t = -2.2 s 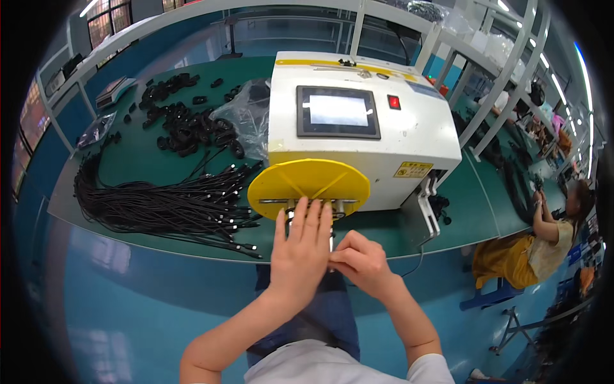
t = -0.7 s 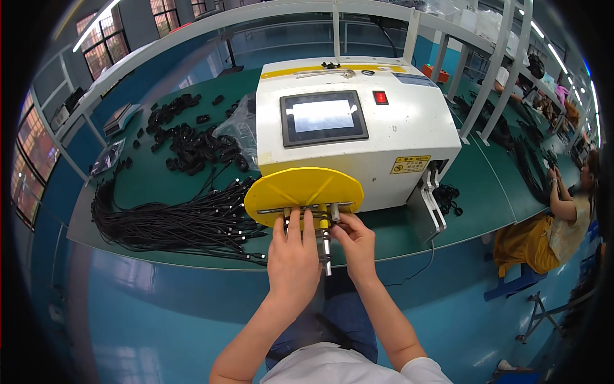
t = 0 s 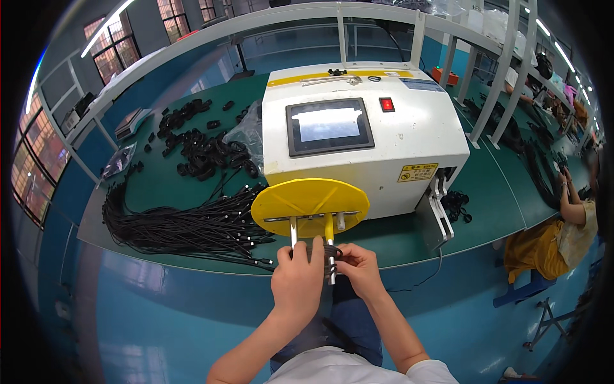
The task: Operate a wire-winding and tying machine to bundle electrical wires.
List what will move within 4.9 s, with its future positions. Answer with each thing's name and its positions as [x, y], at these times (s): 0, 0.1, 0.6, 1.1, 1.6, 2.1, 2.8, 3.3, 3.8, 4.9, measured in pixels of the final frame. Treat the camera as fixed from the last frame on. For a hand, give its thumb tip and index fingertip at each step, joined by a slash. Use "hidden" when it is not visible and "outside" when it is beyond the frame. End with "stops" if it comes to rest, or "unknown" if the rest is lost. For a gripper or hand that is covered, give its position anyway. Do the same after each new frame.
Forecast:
black cable: [330, 255] [332, 252] [330, 306] [316, 309] [317, 341] [323, 360] [323, 336] [324, 333] [319, 314] [312, 317]
left hand: [314, 268]/[315, 239] [312, 265]/[314, 236] [317, 314]/[317, 288] [334, 321]/[336, 316] [325, 344]/[334, 342] [337, 377]/[341, 360] [330, 349]/[340, 325] [323, 319]/[340, 322] [292, 297]/[315, 301] [299, 332]/[311, 327]
right hand: [332, 260]/[331, 252] [332, 259]/[330, 250] [343, 304]/[338, 295] [322, 312]/[323, 310] [315, 330]/[299, 317] [328, 360]/[307, 340] [330, 331]/[313, 319] [330, 322]/[316, 313] [339, 303]/[331, 294] [335, 315]/[329, 317]

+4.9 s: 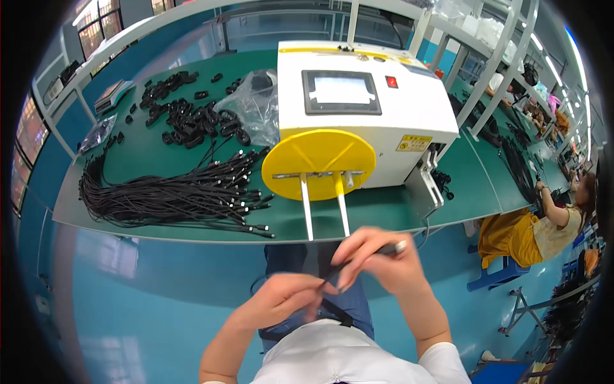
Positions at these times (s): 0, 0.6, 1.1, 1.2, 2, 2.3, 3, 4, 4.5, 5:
black cable: [331, 276] [326, 178] [323, 170] [324, 168] [302, 177] [297, 180] [286, 192] [288, 209] [322, 209] [325, 194]
left hand: [315, 295]/[324, 291] [312, 175]/[304, 173] [313, 168]/[307, 168] [311, 168]/[306, 167] [267, 187]/[265, 185] [255, 192]/[254, 193] [247, 207]/[250, 209] [258, 221]/[263, 216] [283, 225]/[287, 215] [332, 235]/[344, 218]
right hand: [359, 268]/[355, 269] [348, 193]/[350, 191] [345, 192]/[344, 184] [345, 193]/[344, 185] [347, 187]/[346, 179] [358, 187]/[357, 180] [348, 218]/[344, 214] [349, 226]/[345, 223] [350, 228]/[346, 224] [359, 226]/[355, 219]

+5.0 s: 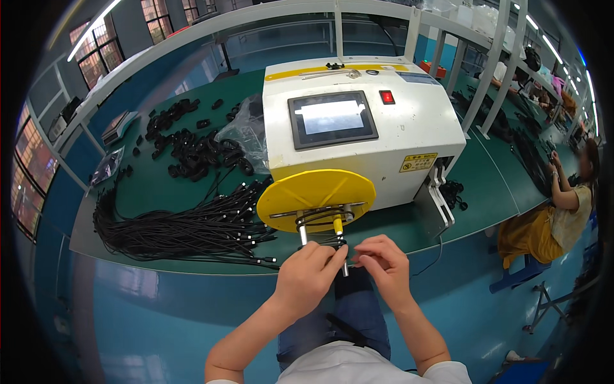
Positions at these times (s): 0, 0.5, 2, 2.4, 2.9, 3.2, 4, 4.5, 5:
black cable: [324, 228] [323, 241] [325, 240] [323, 240] [318, 241] [323, 247] [327, 250] [329, 284] [329, 288]
left hand: [334, 269]/[344, 252] [350, 280]/[356, 268] [351, 371]/[349, 368] [288, 357]/[287, 350] [313, 254]/[310, 230] [316, 264]/[313, 241] [307, 253]/[304, 249] [323, 309]/[321, 310] [306, 275]/[312, 276]
right hand: [363, 256]/[358, 249] [356, 220]/[353, 210] [354, 240]/[353, 235] [346, 249]/[330, 229] [346, 259]/[333, 235] [359, 276]/[347, 268] [349, 238]/[351, 235] [346, 284]/[349, 281] [348, 276]/[345, 276]

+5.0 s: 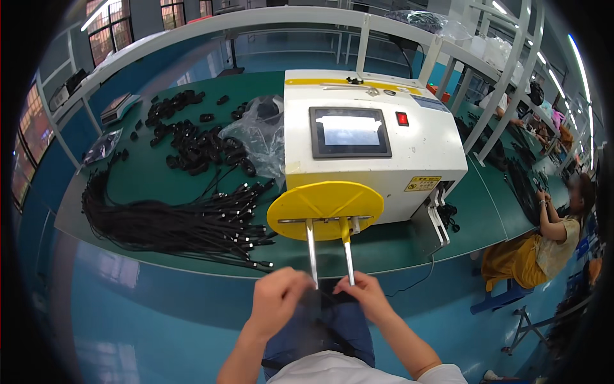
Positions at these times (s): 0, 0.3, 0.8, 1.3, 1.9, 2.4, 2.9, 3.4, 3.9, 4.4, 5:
black cable: [326, 296] [339, 339] [310, 332] [317, 326] [334, 331] [317, 334] [295, 337] [315, 333] stops
black cable: hidden hidden hidden hidden [165, 210] [157, 202] [117, 153] [318, 283] [331, 225] [323, 209] [322, 213]
left hand: [306, 282]/[311, 283] [312, 354]/[311, 353] [214, 334]/[216, 334] [252, 332]/[249, 336] [160, 211]/[161, 206] [154, 206]/[153, 208] [112, 202]/[113, 196] [235, 287]/[241, 284] [312, 228]/[309, 223] [310, 208]/[305, 206] [300, 214]/[294, 212]
right hand: [343, 285]/[339, 285] [342, 326]/[339, 320] [446, 288]/[441, 296] [412, 318]/[411, 320] [378, 298]/[375, 299] [346, 324]/[342, 321] [328, 340]/[317, 332] [413, 275]/[409, 270] [354, 235]/[354, 233] [345, 230]/[349, 228] [348, 228]/[350, 226]

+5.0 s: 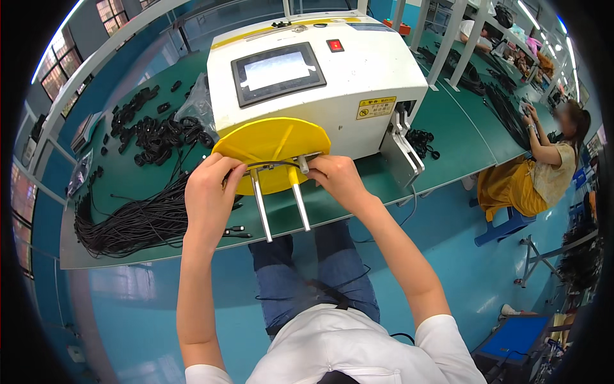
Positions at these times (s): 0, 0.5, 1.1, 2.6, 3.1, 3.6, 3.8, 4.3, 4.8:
black cable: [271, 163] [267, 171] [264, 176] [242, 196] [250, 208] [280, 204] [280, 200] [282, 203] [285, 205]
left hand: [242, 168]/[238, 169] [238, 186]/[236, 183] [240, 193]/[239, 191] [194, 230]/[198, 227] [207, 231]/[207, 225] [245, 243]/[245, 232] [266, 231]/[266, 217] [258, 236]/[258, 220] [268, 243]/[265, 229]
right hand: [307, 173]/[309, 170] [308, 171]/[313, 171] [318, 173]/[322, 168] [338, 212]/[336, 209] [344, 212]/[341, 209] [344, 216]/[341, 213] [343, 216]/[339, 213] [316, 219]/[309, 211] [314, 217]/[308, 210]

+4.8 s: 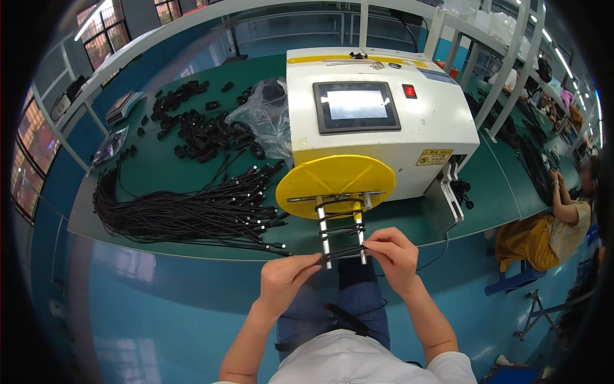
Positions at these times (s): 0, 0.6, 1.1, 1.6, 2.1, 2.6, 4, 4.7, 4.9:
black cable: [342, 235] [342, 235] [343, 235] [342, 234] [357, 227] [351, 222] [341, 234] [344, 229] [367, 235]
left hand: [317, 267]/[319, 255] [319, 266]/[319, 255] [328, 267]/[337, 248] [310, 250]/[339, 246] [342, 260]/[339, 220] [340, 244]/[347, 215] [337, 294]/[339, 290] [321, 256]/[331, 243] [327, 249]/[336, 235]
right hand: [366, 250]/[364, 244] [359, 257]/[353, 251] [362, 256]/[356, 247] [360, 256]/[355, 247] [359, 254]/[355, 245] [358, 251]/[359, 242] [355, 265]/[349, 249] [334, 298]/[329, 302] [427, 300]/[400, 305]

